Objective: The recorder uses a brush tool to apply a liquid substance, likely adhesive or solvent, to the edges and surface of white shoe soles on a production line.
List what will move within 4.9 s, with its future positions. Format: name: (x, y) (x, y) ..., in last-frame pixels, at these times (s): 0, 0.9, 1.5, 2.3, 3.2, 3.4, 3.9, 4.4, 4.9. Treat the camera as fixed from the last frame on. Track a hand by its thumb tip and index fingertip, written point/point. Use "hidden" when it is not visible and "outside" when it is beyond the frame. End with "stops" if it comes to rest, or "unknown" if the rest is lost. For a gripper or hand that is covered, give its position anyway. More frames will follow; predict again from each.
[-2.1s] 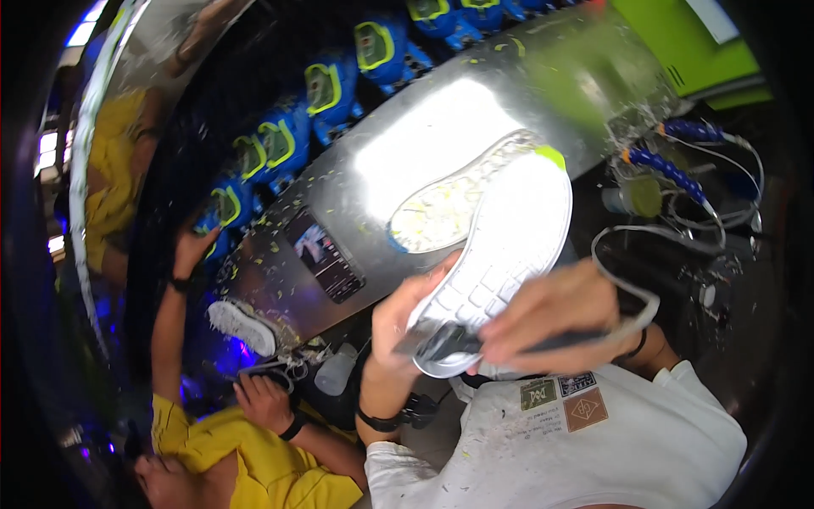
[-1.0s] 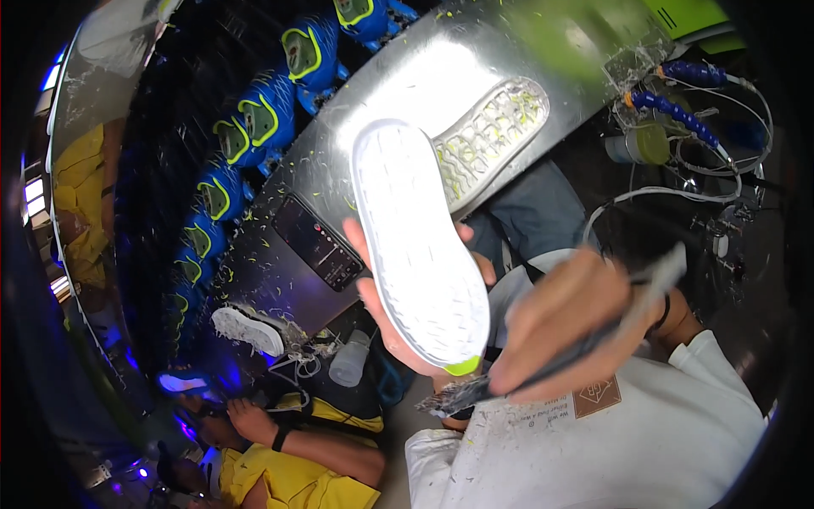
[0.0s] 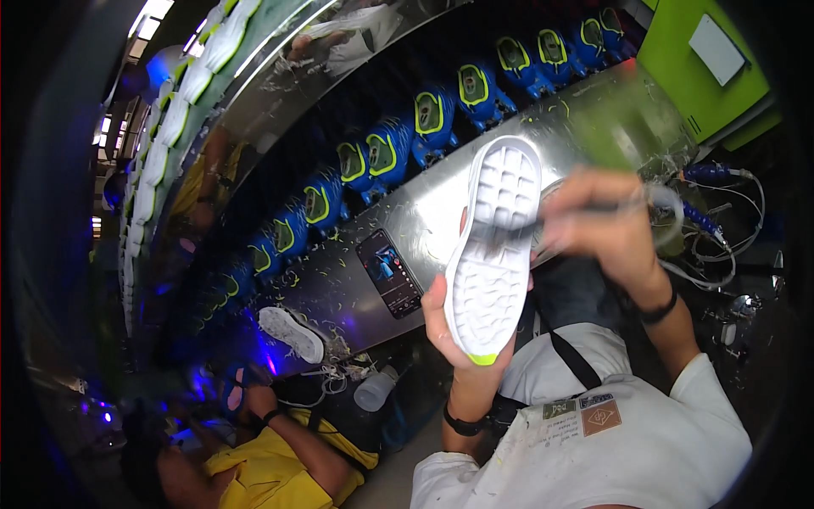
black glue brush with hose: (560, 219) (632, 240) (504, 302) (533, 340) (507, 341) (510, 392) (548, 387) (512, 396) (491, 306)
white sole with lime toe: (493, 248) outside stops
white sole with lime toe: hidden (255, 33) (472, 344) (548, 281) (454, 333) (464, 297) (503, 292) (514, 276) (435, 262)
left hand: (424, 275)/(466, 219) (273, 52)/(215, 90) (448, 374)/(488, 343) (470, 284)/(513, 266) (429, 364)/(452, 320) (412, 315)/(455, 270) (424, 281)/(488, 245) (382, 322)/(462, 245) (362, 295)/(402, 230)
right hand: (553, 259)/(545, 240) (635, 255)/(633, 227) (494, 321)/(486, 301) (525, 373)/(514, 357) (486, 363)/(478, 345) (504, 386)/(492, 376) (540, 394)/(529, 376) (501, 407)/(494, 395) (477, 300)/(473, 288)

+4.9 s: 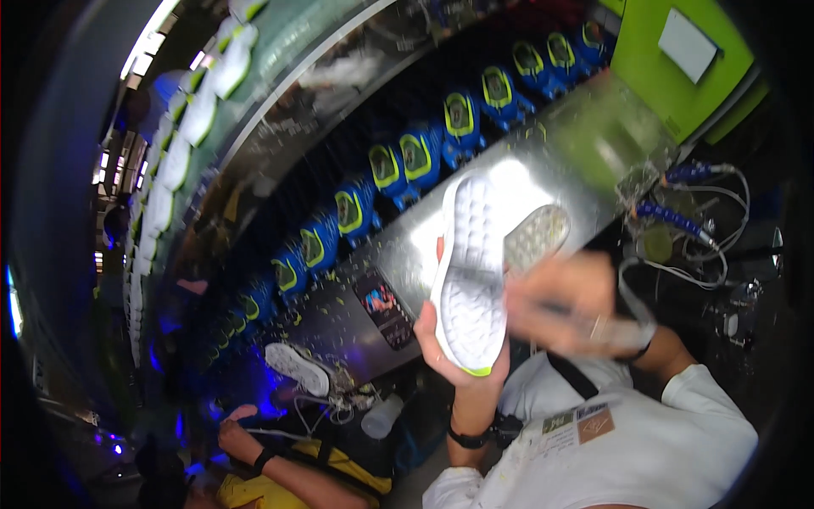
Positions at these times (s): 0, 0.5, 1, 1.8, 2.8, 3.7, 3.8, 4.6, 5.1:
black glue brush with hose: (541, 305) (660, 269) (591, 264) (486, 338) (553, 384) (508, 369) (509, 387) (498, 396) (471, 393)
white sole with lime toe: (471, 274) outside outside stops
white sole with lime toe: hidden (220, 38) (230, 58) (476, 364) (393, 374) (456, 335) (464, 329) (457, 328) (413, 313)
left hand: (411, 307)/(441, 244) (278, 54)/(281, 45) (267, 67)/(218, 86) (451, 395)/(477, 365) (376, 400)/(415, 372) (408, 360)/(439, 305) (401, 361)/(428, 303) (371, 388)/(428, 294) (370, 355)/(396, 287)
right hand: (526, 302)/(524, 291) (633, 302)/(640, 272) (591, 278)/(588, 252) (484, 351)/(474, 333) (541, 411)/(530, 397) (499, 414)/(488, 399) (499, 405)/(489, 389) (488, 434)/(476, 413) (471, 378)/(459, 365)

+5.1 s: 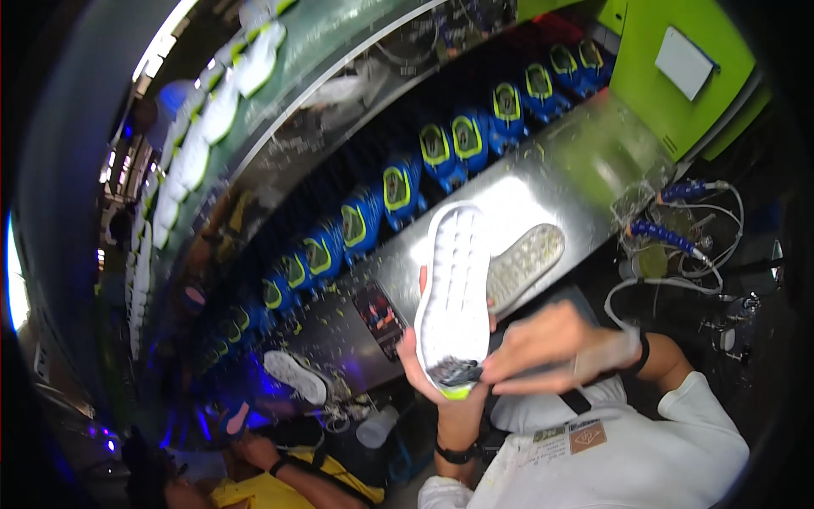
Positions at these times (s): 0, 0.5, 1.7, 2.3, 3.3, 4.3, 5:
black glue brush with hose: (515, 369) (647, 221) (478, 397) (509, 429) (497, 424) (476, 420) (555, 309)
white sole with lime toe: (454, 295) outside stops
white sole with lime toe: hidden (252, 49) (433, 369) (471, 334) (430, 356) (444, 325) (318, 23)
left hand: (408, 337)/(434, 272) (301, 35)/(257, 38) (427, 408)/(448, 373) (413, 345)/(453, 339) (388, 389)/(404, 338) (382, 359)/(424, 304) (273, 90)/(232, 109)
right hand: (514, 354)/(504, 341) (648, 252)/(647, 223) (468, 415)/(459, 400) (496, 443)/(478, 436) (482, 442)/(470, 429) (472, 427)/(463, 418) (555, 320)/(556, 300)

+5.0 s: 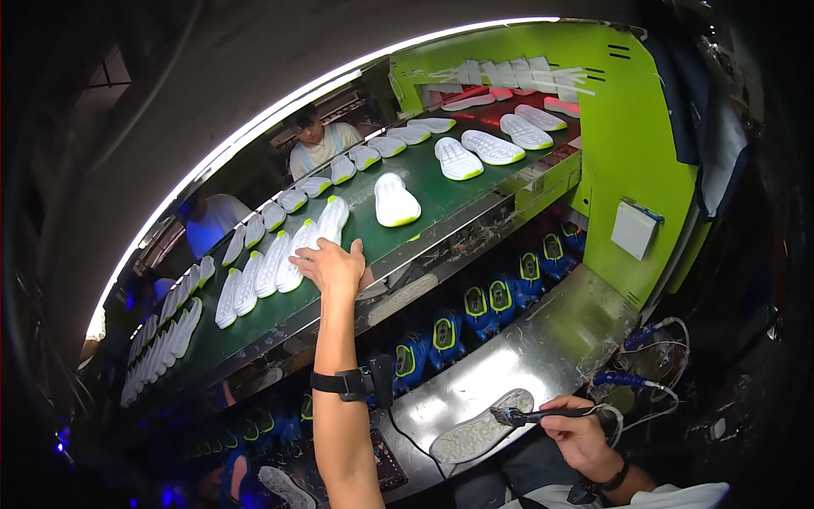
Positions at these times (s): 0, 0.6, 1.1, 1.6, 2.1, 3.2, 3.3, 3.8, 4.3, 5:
black glue brush with hose: (547, 414) (528, 441) (463, 495) (472, 505) (475, 469) outside outside outside (486, 492) outside
white sole with lime toe: (329, 225) (457, 483) (432, 481) (478, 463) (445, 487) (461, 460) (459, 458) (447, 467) (433, 460) (433, 476)
left hand: (356, 244)/(319, 246) (457, 500)/(467, 482) (420, 508)/(447, 487) (437, 463)/(464, 461) (424, 501)/(446, 477) (404, 464)/(458, 438) (380, 476)/(451, 440) (364, 501)/(413, 453) (376, 482)/(424, 437) (381, 503)/(414, 449)
right hand: (548, 421)/(548, 408) (521, 454)/(523, 437) (454, 502)/(451, 491) outside/(452, 504) (468, 477)/(462, 461) outside outside outside (471, 507)/(468, 498) outside

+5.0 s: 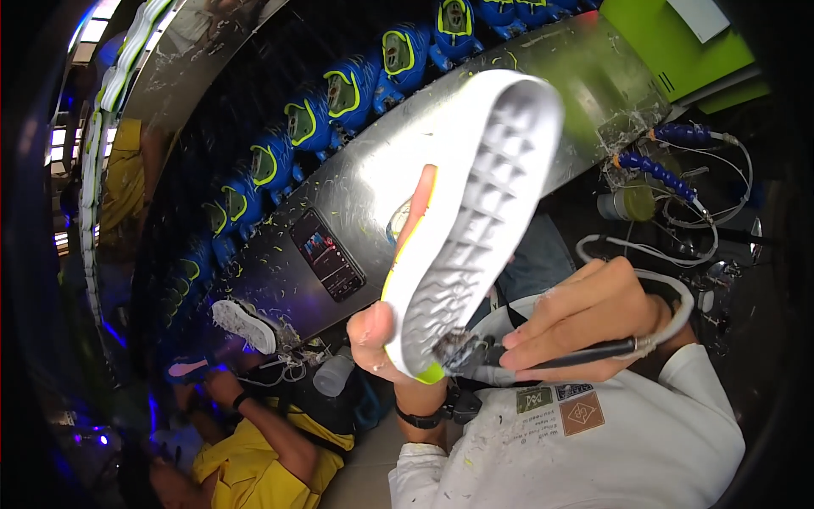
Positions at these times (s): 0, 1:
black glue brush with hose: (541, 358) (680, 193)
right hand: (525, 373)/(512, 358) (689, 205)/(682, 177)

